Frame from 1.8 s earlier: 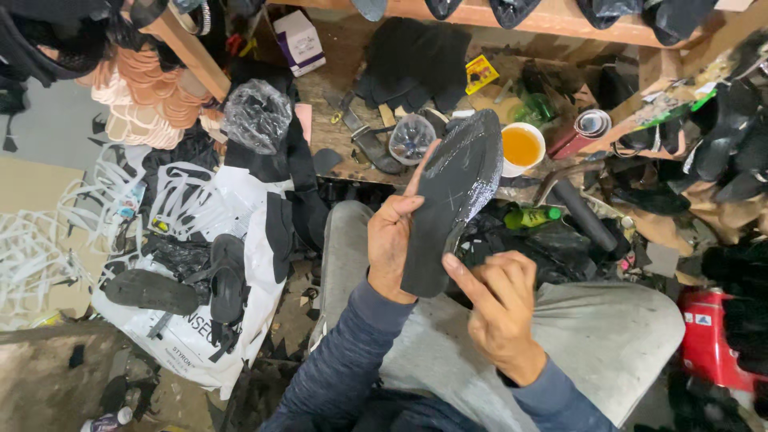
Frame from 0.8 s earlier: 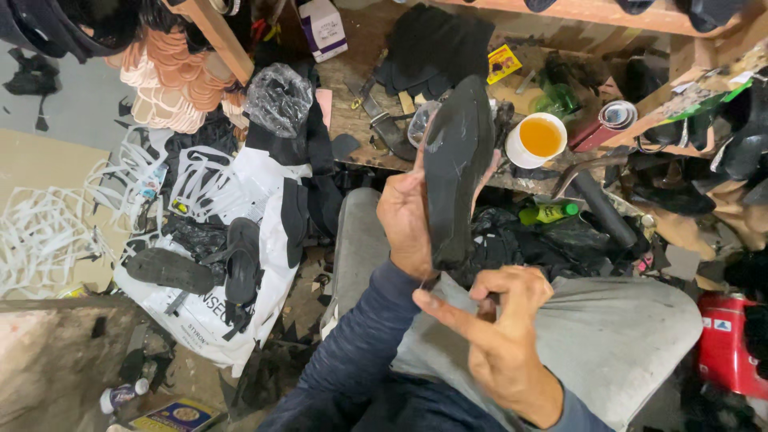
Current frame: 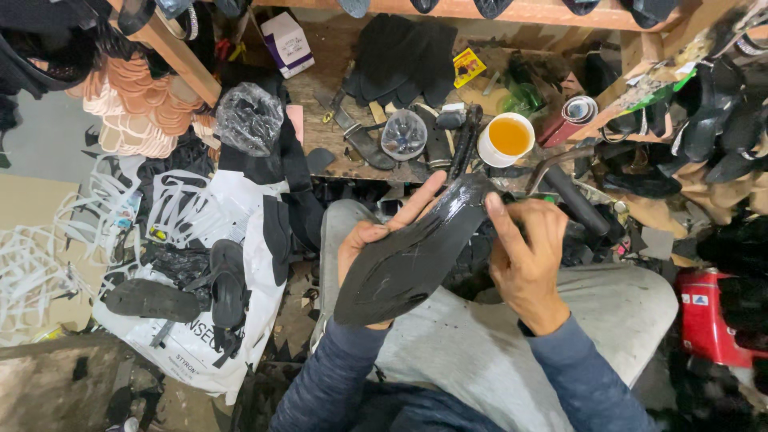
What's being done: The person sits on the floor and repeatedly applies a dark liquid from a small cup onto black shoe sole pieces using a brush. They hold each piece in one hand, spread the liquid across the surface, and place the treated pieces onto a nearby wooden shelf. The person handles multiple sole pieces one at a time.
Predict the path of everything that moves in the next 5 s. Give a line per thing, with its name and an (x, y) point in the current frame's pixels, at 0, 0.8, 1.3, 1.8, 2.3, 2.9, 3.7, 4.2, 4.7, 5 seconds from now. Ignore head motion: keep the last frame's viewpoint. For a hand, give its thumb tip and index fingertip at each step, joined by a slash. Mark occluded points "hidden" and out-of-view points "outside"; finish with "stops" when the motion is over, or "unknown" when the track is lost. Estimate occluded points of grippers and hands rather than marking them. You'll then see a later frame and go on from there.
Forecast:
black shoe sole piece: (414, 254) (428, 216) (425, 224) (419, 221) (429, 247) (689, 175) hidden hidden hidden hidden
black shoe sole piece: (276, 236) (276, 236) (276, 236) (276, 236) (276, 236) (276, 236) (277, 225) (277, 221) (276, 221) (271, 266)
left hand: (369, 228)/(442, 176) (377, 209)/(431, 144) (394, 208)/(435, 151) (389, 206)/(430, 157) (396, 229)/(445, 175) (470, 222)/(489, 186) (290, 276)/(293, 261) (290, 222)/(274, 213) (277, 224)/(261, 218) (256, 261)/(249, 244)
right hand: (505, 228)/(493, 196) (466, 275)/(440, 235) (471, 243)/(423, 219) (466, 261)/(414, 247) (531, 204)/(515, 154) (758, 197)/outside unknown

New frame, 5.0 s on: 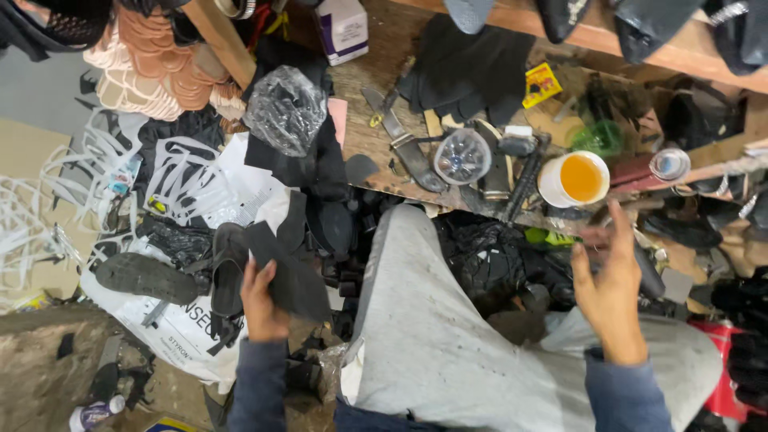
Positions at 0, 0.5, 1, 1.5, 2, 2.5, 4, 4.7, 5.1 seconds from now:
black shoe sole piece: (288, 274) (395, 308) (480, 292) (571, 292) (569, 288) (541, 280) (493, 273) (490, 259) (543, 269)
left hand: (272, 266)/(264, 244) (348, 267)/(401, 238) (424, 242)/(473, 213) (491, 237)/(547, 188) (486, 237)/(541, 185) (442, 255)/(485, 193) (440, 255)/(470, 235) (445, 250)/(467, 206) (476, 252)/(508, 199)
right hand: (578, 245)/(615, 201) (547, 200)/(566, 178) (581, 204)/(590, 197) (530, 311)/(557, 270) (553, 320)/(542, 275) (508, 377)/(578, 317) (525, 318)/(502, 296) (591, 235)/(571, 220) (526, 345)/(529, 321)

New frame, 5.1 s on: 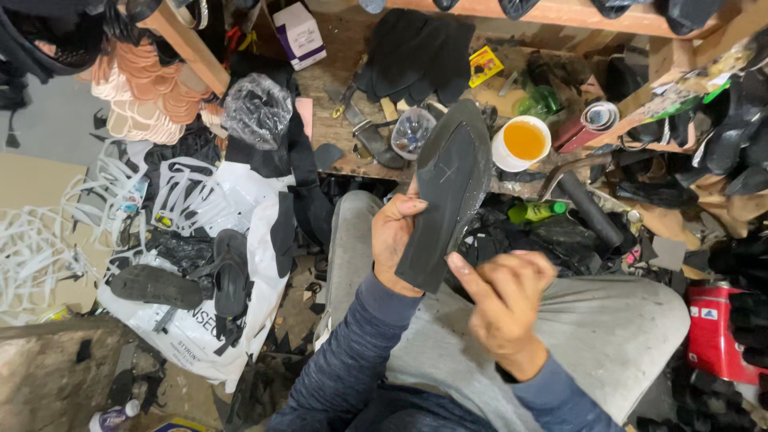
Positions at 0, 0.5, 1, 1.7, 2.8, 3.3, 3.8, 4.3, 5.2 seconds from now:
black shoe sole piece: (446, 194) (457, 190) (445, 180) (424, 258) (440, 245) (431, 232) (444, 249) (448, 233) hidden
left hand: (417, 206)/(441, 156) (425, 198)/(452, 161) (410, 180)/(447, 138) (397, 228)/(464, 189) (404, 212)/(463, 165) (405, 200)/(454, 159) (410, 199)/(463, 183) (415, 204)/(456, 181) (270, 240)/(273, 223)
right hand: (472, 287)/(455, 252) (478, 280)/(444, 245) (466, 310)/(416, 291) (520, 241)/(518, 193) (485, 273)/(457, 234) (480, 270)/(427, 247) (492, 276)/(436, 253) (493, 276)/(508, 225) outside

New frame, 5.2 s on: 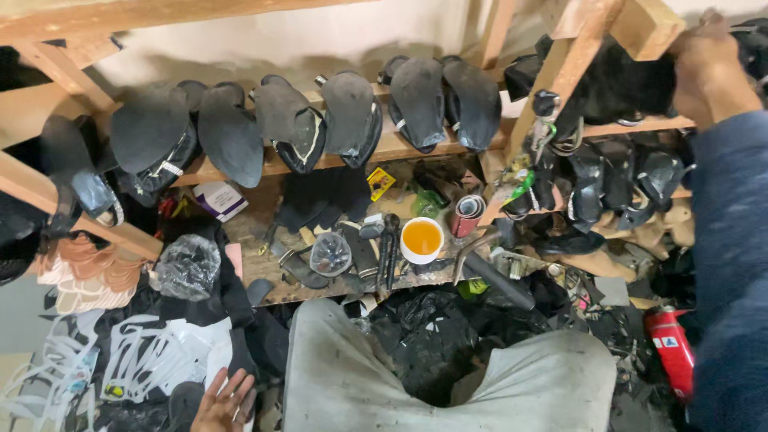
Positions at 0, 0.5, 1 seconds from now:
black shoe sole piece: (233, 372) (241, 368) (248, 343)
left hand: (220, 384)/(225, 363) (232, 382)/(227, 371) (255, 349)/(237, 352)

